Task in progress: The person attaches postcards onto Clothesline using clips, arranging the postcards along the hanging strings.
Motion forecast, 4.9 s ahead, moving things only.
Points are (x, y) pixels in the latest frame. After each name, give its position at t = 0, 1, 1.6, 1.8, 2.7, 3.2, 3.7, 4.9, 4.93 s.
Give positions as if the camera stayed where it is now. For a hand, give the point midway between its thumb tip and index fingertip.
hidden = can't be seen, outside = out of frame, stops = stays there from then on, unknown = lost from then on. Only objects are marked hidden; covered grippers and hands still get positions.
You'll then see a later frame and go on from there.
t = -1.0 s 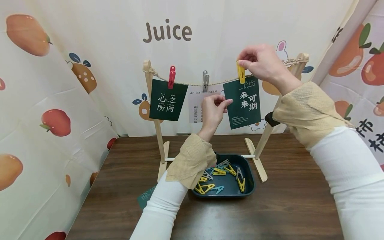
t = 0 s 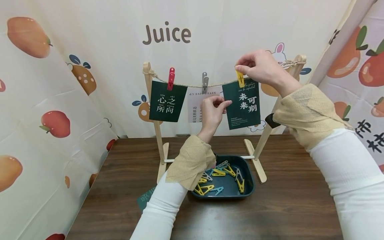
left hand: (230, 101) (224, 102) (222, 117) (220, 123) (204, 138) (198, 151) (194, 163) (191, 177) (191, 177)
right hand: (237, 66) (238, 70) (240, 73) (242, 72) (257, 99) (252, 124) (245, 145) (238, 171) (238, 171)

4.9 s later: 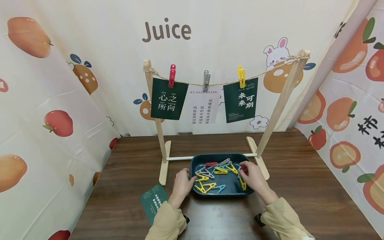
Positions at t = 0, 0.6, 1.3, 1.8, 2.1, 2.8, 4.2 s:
left hand: (193, 175) (193, 178) (193, 178) (193, 179) (193, 179) (192, 179) (186, 181)
right hand: (240, 169) (240, 174) (241, 176) (239, 177) (238, 178) (237, 183) (236, 176)

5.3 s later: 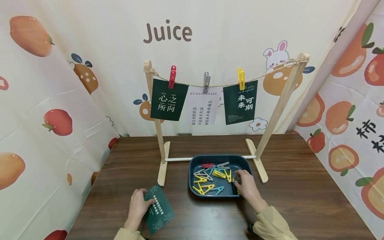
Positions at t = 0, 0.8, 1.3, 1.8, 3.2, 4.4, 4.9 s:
green postcard with lines of small white text: (157, 209) (156, 209) (156, 210) (156, 211) (157, 192) (175, 174) (186, 164)
gray clothespin: (236, 178) (238, 179) (239, 179) (239, 180) (247, 176) (258, 160) (263, 150)
left hand: (148, 199) (142, 205) (143, 207) (141, 207) (146, 193) (168, 176) (177, 166)
right hand: (236, 180) (237, 181) (238, 180) (239, 181) (249, 176) (262, 160) (268, 149)

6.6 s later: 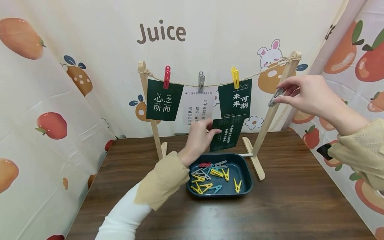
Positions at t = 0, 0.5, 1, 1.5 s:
green postcard with lines of small white text: (227, 133) (239, 126) (252, 119) (263, 113)
gray clothespin: (276, 97) (277, 83) (280, 70) (280, 62)
left hand: (221, 130) (232, 123) (245, 117) (255, 110)
right hand: (279, 96) (280, 79) (284, 65) (285, 57)

